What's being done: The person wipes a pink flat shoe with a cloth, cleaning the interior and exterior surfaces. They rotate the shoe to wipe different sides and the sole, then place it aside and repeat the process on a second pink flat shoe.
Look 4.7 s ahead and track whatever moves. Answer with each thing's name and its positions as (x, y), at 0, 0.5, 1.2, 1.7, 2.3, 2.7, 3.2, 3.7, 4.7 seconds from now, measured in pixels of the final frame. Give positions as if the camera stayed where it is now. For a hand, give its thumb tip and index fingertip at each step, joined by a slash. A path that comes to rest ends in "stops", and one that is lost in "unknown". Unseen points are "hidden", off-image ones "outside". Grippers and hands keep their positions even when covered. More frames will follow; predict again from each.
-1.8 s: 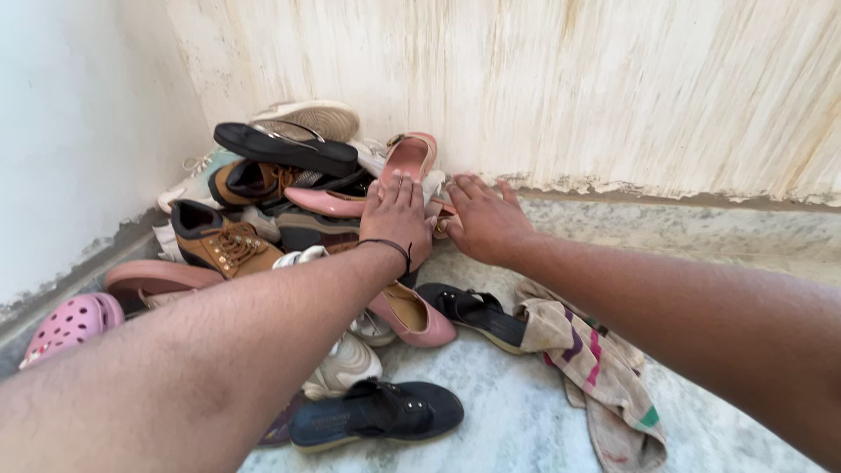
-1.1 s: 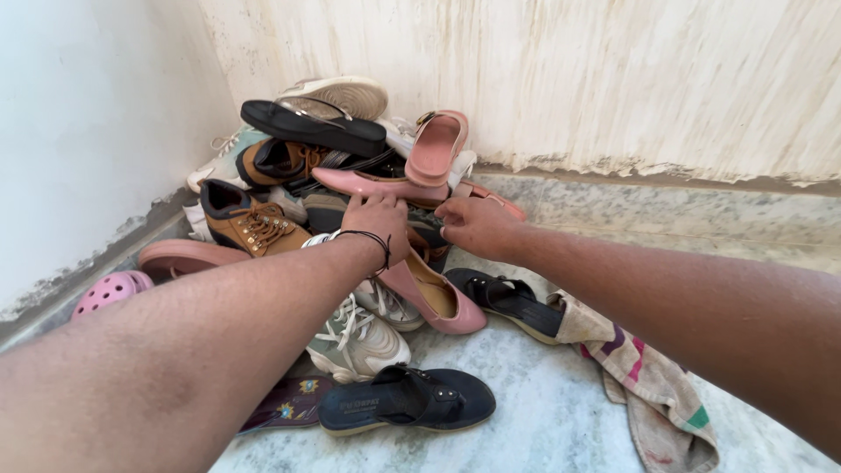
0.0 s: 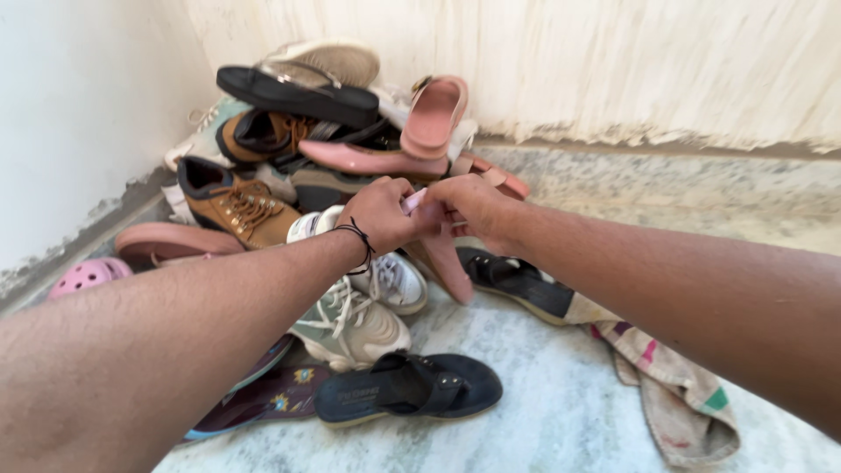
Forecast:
pink flat shoe: (440, 252) (536, 221) (593, 263) (588, 277) (513, 276) (493, 293) (504, 297) (499, 309) (574, 356)
beige striped cloth: (661, 374) (661, 374) (661, 374) (661, 374) (661, 374) (661, 374) (661, 374) (661, 374) (718, 425)
black thong sandal: (515, 284) (515, 284) (515, 284) (500, 290) (459, 313) (473, 324) stops
left hand: (437, 224)/(410, 212) (535, 203)/(500, 206) (617, 295)/(565, 258) (513, 331)/(523, 301) (442, 319)/(430, 313) (489, 261)/(480, 289) (498, 288)/(498, 299) (479, 300)/(484, 313) (576, 365)/(563, 362)
right hand: (426, 199)/(426, 206) (510, 165)/(498, 175) (595, 266)/(585, 262) (588, 318)/(596, 306) (527, 314)/(535, 297) (493, 304)/(497, 297) (543, 315)/(532, 289) (562, 349)/(540, 289) (600, 348)/(593, 348)

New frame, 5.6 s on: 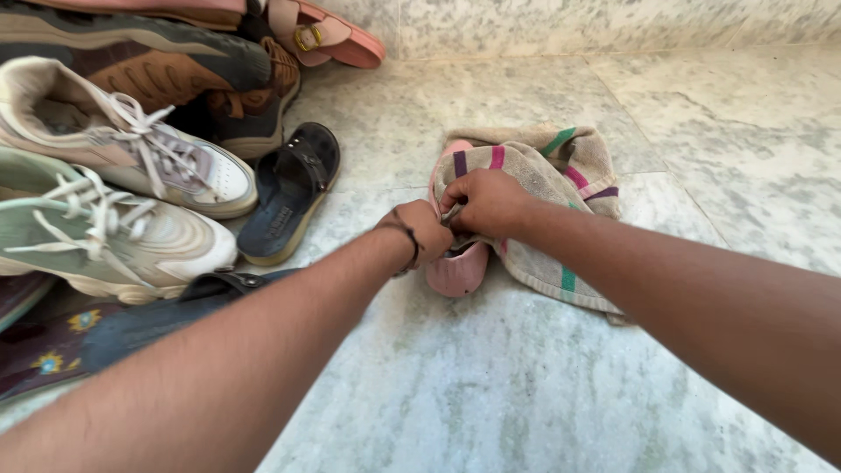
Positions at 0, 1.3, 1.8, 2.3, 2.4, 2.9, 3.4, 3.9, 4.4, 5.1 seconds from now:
pink flat shoe: (456, 250) (497, 239) (490, 255) (491, 266) (493, 262) (497, 240) (498, 240) stops
beige striped cloth: (536, 210) (599, 216) (585, 172) (585, 174) (587, 173) (610, 179) (602, 165) (610, 163) (615, 171) (614, 173)
left hand: (443, 243)/(431, 248) (460, 255)/(457, 250) (538, 254)/(480, 180) (538, 256)/(477, 183) (541, 256)/(480, 183) (545, 259)/(474, 184) (546, 254)/(474, 183) (547, 250)/(475, 180) (543, 255)/(469, 182) (550, 256)/(461, 184)
right hand: (453, 231)/(450, 213) (626, 179)/(607, 186) (497, 192)/(493, 159) (505, 206)/(488, 178) (503, 197)/(494, 168) (518, 201)/(540, 161) (510, 177)/(522, 143) (506, 190)/(522, 150) (518, 210)/(530, 186) (518, 223)/(524, 204)

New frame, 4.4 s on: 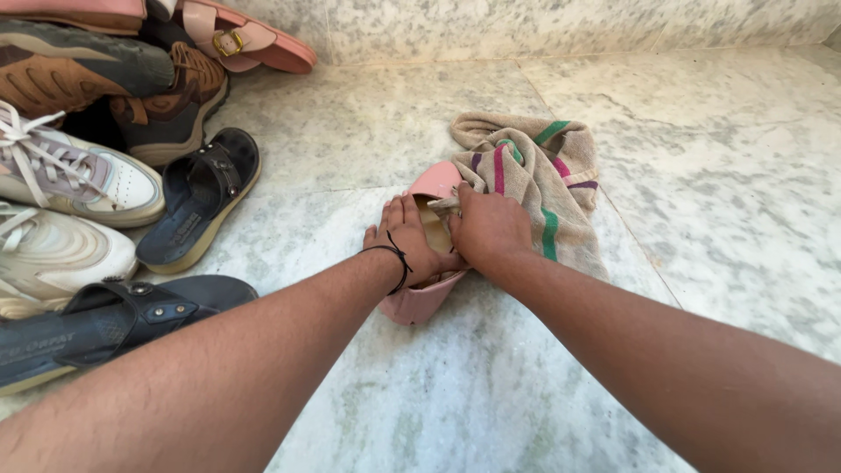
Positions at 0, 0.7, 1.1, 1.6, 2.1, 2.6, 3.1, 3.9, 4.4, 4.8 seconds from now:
pink flat shoe: (428, 247) (431, 246) (435, 258) (453, 264) (457, 281) (461, 283) (457, 275) (431, 267) stops
beige striped cloth: (532, 184) (528, 188) (533, 200) (523, 194) (524, 189) (519, 201) (522, 185) (527, 208) (513, 192) (514, 184)
left hand: (473, 267)/(403, 194) (479, 269)/(394, 196) (421, 259)/(401, 208) (404, 228)/(395, 222) (401, 247)/(403, 232) (403, 254)/(404, 212) (406, 251)/(402, 201) (374, 260)/(370, 210) (397, 255)/(406, 231) (390, 244)/(401, 233)
right hand: (451, 222)/(464, 197) (449, 235)/(457, 216) (485, 211)/(476, 204) (461, 195)/(459, 171) (441, 229)/(457, 227) (455, 253)/(456, 231) (440, 226)/(464, 229) (488, 194)/(495, 210) (429, 255)/(437, 243) (422, 248)/(438, 243)

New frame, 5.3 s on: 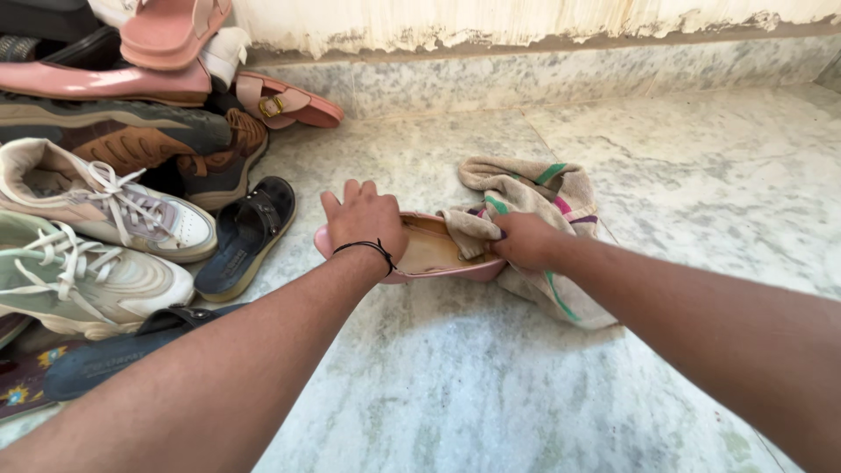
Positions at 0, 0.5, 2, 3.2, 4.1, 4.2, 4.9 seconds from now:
pink flat shoe: (420, 248) (420, 277) (396, 263) (416, 246) (454, 211) (441, 213) (392, 254)
beige striped cloth: (536, 226) (535, 235) (506, 243) (506, 242) (501, 254) (499, 260) (486, 251)
left hand: (388, 229)/(386, 221) (443, 237)/(431, 237) (392, 226)/(388, 229) (423, 200)/(422, 205) (476, 198)/(456, 198) (485, 212)/(463, 225) (409, 204)/(436, 219)
right hand: (490, 249)/(490, 240) (491, 226)/(488, 225) (502, 186)/(487, 195) (488, 163)/(464, 181) (470, 178)/(458, 194) (481, 176)/(470, 193) (408, 215)/(412, 200)

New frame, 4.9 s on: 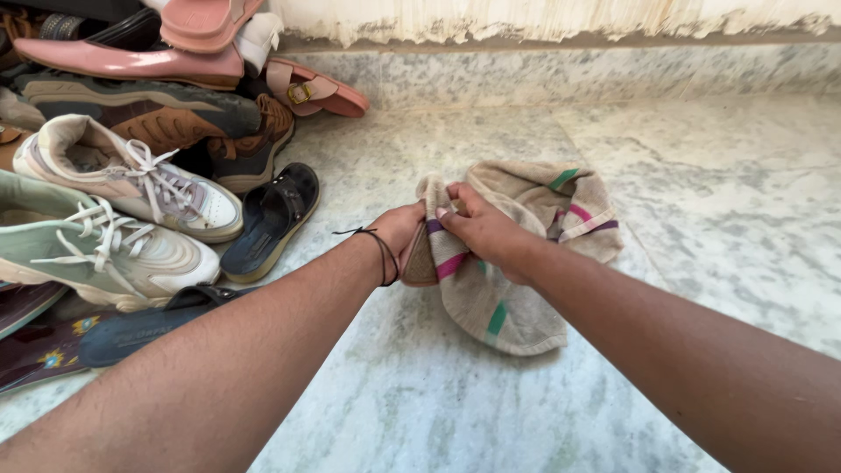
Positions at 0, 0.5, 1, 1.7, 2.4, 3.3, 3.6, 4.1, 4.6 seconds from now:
pink flat shoe: (418, 250) (417, 253) (416, 247) (417, 207) (420, 217) (436, 235) (418, 254) (409, 267) (424, 271)
left hand: (437, 199)/(463, 214) (424, 197)/(449, 213) (416, 190)/(439, 205) (413, 160)/(434, 164) (417, 168)/(444, 182) (441, 187)/(459, 213) (417, 221)/(436, 241) (430, 245)/(417, 243) (441, 270)/(441, 228)
right hand: (437, 210)/(440, 195) (438, 217)/(447, 196) (441, 210)/(445, 197) (439, 194)/(448, 181) (443, 197)/(452, 189) (497, 198)/(506, 192) (489, 211)/(495, 208) (459, 244)/(461, 220) (496, 203)/(507, 185)

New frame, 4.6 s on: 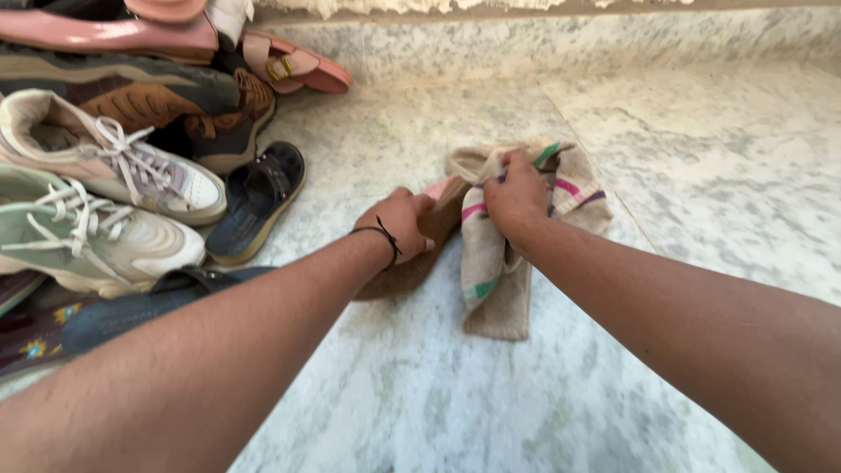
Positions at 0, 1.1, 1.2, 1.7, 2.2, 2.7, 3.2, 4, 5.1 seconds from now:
pink flat shoe: (415, 247) (413, 251) (410, 258) (413, 250) (415, 249) (402, 235) (407, 85) outside (432, 147)
beige striped cloth: (513, 230) (521, 225) (516, 222) (520, 226) (523, 224) (509, 230) (521, 143) (528, 79) (503, 168)
left hand: (432, 246)/(432, 204) (424, 249)/(431, 209) (426, 243)/(429, 211) (423, 251)/(430, 214) (423, 247)/(430, 210) (432, 216)/(419, 198) outside/(437, 5) outside (462, 67)/(454, 102)
right hand: (487, 177)/(499, 158) (460, 210)/(457, 199) (444, 229)/(445, 214) (463, 203)/(467, 192) (459, 202)/(460, 192) (468, 174)/(468, 171) (468, 1)/outside outside (510, 42)/(496, 61)

